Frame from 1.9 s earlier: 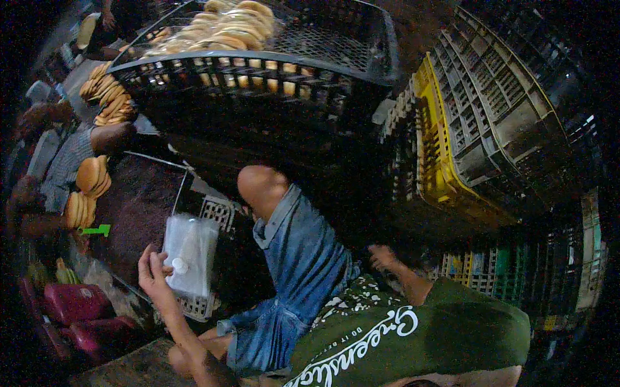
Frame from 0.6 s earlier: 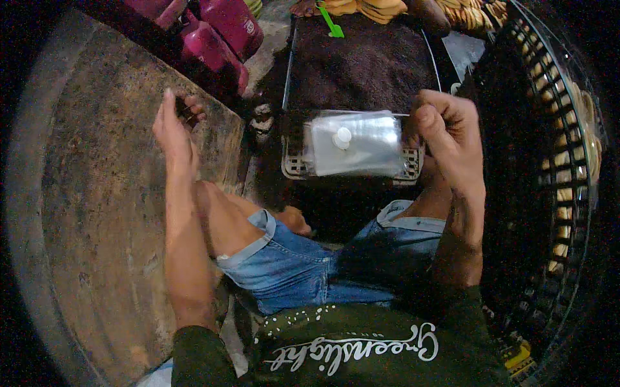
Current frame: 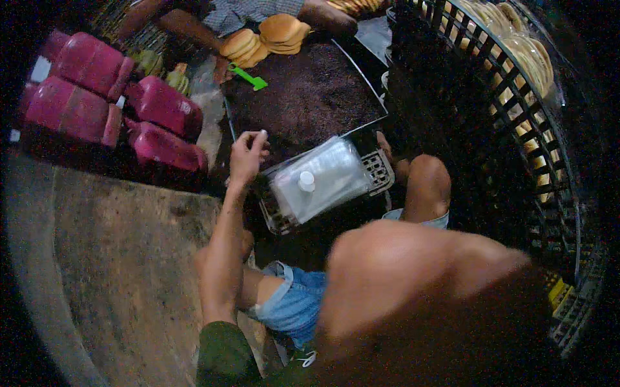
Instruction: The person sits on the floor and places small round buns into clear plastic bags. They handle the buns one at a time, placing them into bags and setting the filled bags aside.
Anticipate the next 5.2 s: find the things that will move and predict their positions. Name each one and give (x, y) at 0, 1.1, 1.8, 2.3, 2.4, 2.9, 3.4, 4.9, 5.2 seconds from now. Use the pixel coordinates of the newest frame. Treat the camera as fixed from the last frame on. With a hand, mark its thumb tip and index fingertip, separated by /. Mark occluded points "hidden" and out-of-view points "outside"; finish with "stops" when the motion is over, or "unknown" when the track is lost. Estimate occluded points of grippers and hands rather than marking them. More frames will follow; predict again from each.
single clear plastic bag with white sticker: hidden hidden hidden hidden hidden (327, 178) (284, 94) (274, 126) (281, 131)
left hand: (264, 132)/(264, 138) (164, 221)/(167, 222) (198, 238)/(205, 242) (103, 133)/(127, 123) (243, 86)/(248, 97) (353, 174)/(332, 178) (304, 114)/(315, 125) (218, 113)/(241, 123) (233, 108)/(249, 122)
right hand: outside (359, 65)/(366, 75) (375, 104)/(382, 98) (366, 81)/(370, 72) (365, 76)/(372, 68) (340, 85)/(346, 71) (317, 82)/(316, 90) (326, 133)/(329, 131) (318, 144)/(322, 131)

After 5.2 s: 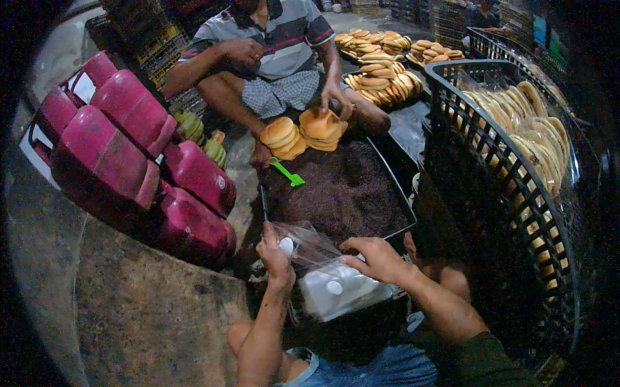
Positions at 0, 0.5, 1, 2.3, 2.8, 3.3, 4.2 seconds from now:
single clear plastic bag with white sticker: (308, 248) (308, 233) (326, 227) (340, 216) (326, 230) (313, 230) (318, 237)
left hand: (264, 221)/(278, 234) (255, 225)/(268, 225) (276, 218)/(291, 238) (279, 232)/(295, 217) (283, 225)/(279, 229) (269, 226)/(270, 224) (270, 226)/(280, 236)
right hand: (342, 262)/(345, 247) (358, 235)/(357, 222) (370, 203)/(372, 196) (387, 213)/(392, 215) (370, 226)/(371, 220) (366, 240)/(368, 222) (357, 242)/(351, 248)

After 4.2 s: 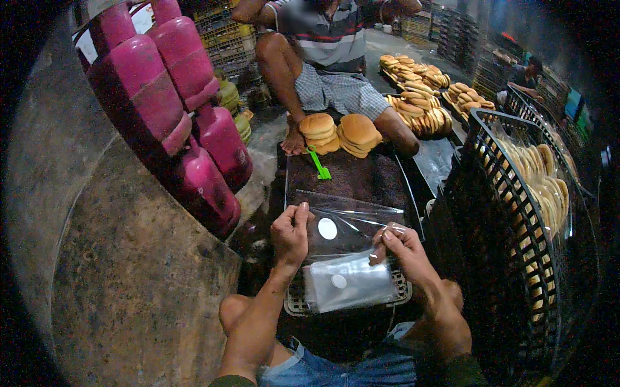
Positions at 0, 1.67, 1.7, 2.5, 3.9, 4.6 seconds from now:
single clear plastic bag with white sticker: (347, 225) (343, 230) (344, 229) (348, 233) (359, 227) (362, 222)
right hand: (382, 237)/(373, 243) (375, 249)/(362, 230) (377, 250)/(361, 232) (362, 266)/(359, 245) (373, 274)/(381, 246) (424, 236)/(415, 220)

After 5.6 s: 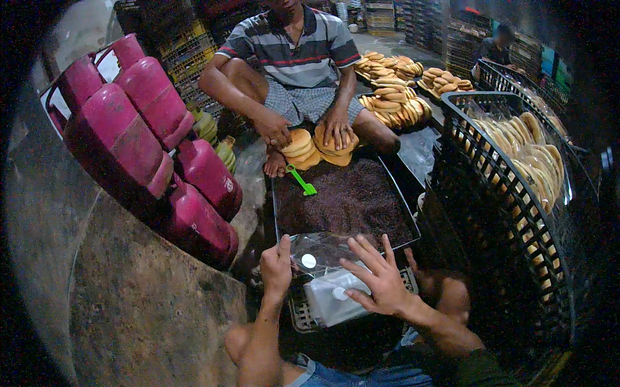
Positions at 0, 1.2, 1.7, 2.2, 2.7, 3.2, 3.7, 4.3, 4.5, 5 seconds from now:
single clear plastic bag with white sticker: (327, 254) (325, 260) (327, 249) (300, 235) (327, 248) (332, 239) (331, 250) (334, 258) (333, 255) (333, 238)
left hand: (287, 236)/(292, 257) (275, 235)/(288, 258) (272, 234)/(285, 254) (257, 239)/(274, 246) (269, 234)/(281, 257) (288, 243)/(290, 256) (280, 234)/(287, 255) (299, 239)/(297, 266) (289, 235)/(293, 262) (286, 241)/(303, 251)
right hand: (351, 281)/(345, 267) (356, 290)/(350, 274) (371, 270)/(377, 242) (375, 272)/(378, 253) (370, 281)/(377, 254) (382, 257)/(370, 246) (386, 254)/(369, 246) (355, 286)/(349, 263) (360, 281)/(354, 261) (379, 257)/(366, 255)

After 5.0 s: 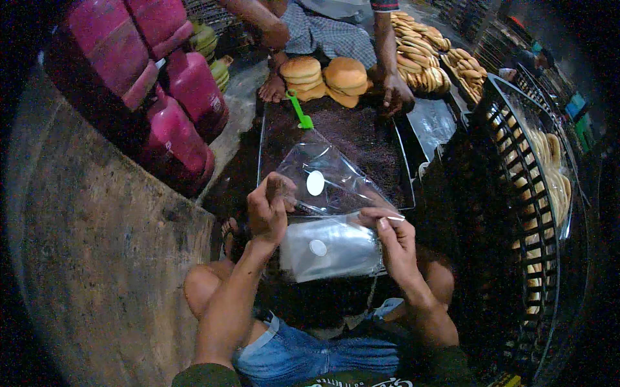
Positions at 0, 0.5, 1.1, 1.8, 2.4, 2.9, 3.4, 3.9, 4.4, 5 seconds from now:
single clear plastic bag with white sticker: (329, 184) (300, 174) (319, 147) (334, 210) (332, 239) hidden hidden hidden hidden hidden
stack of clear plastic bags with white stickers: (331, 248) (331, 248) (331, 248) (331, 248) (335, 243) (340, 225) (376, 190) (390, 180) (356, 197) (414, 169)
stack of clear plastic bags with yellow stickers: hidden hidden hidden hidden hidden (359, 263) (359, 263) (359, 263) (359, 263) (326, 246)
left hand: (274, 176)/(289, 191) (228, 161)/(244, 187) (267, 162)/(280, 162) (289, 177)/(276, 164) (318, 259)/(327, 232) (302, 224)/(307, 217) (327, 173)/(333, 169) (280, 208)/(259, 169) (247, 214)/(286, 175) (281, 244)/(272, 244)
right hand: (378, 221)/(363, 213) (377, 217)/(375, 207) (384, 209)/(377, 187) (380, 199)/(383, 195) (371, 211)/(389, 188) (391, 195)/(407, 178) (421, 176)/(364, 192) (414, 205)/(395, 192) (388, 218)/(384, 201) (440, 177)/(436, 170)

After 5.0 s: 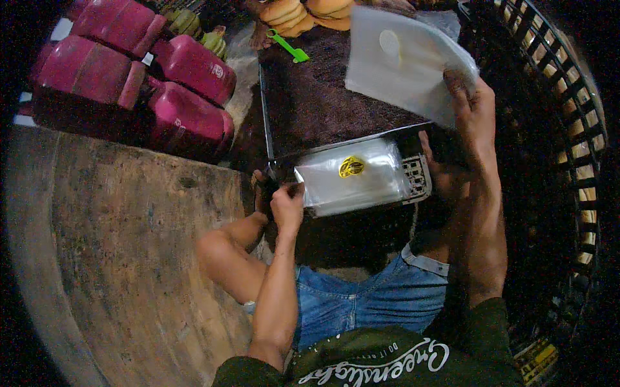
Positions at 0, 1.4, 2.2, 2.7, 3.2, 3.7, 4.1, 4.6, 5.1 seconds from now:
stack of clear plastic bags with white stickers: (409, 66) (424, 61) (421, 62) (416, 63) (415, 66) (411, 66) (413, 68) (414, 71) (404, 74)
left hand: (303, 184)/(296, 186) (305, 180)/(308, 184) (318, 180)/(309, 178) (317, 179)/(310, 182) (313, 177)/(303, 181) (307, 177)/(303, 183) (309, 177)/(312, 179) (305, 182)/(304, 181) (315, 182)/(310, 175)
right hand: (448, 73)/(444, 68) (473, 80)/(472, 77) (468, 85)/(470, 83) (463, 83)/(466, 87) (459, 84)/(466, 88) (458, 82)/(462, 88) (457, 84)/(461, 90) (458, 85)/(460, 88) (446, 85)/(449, 82)

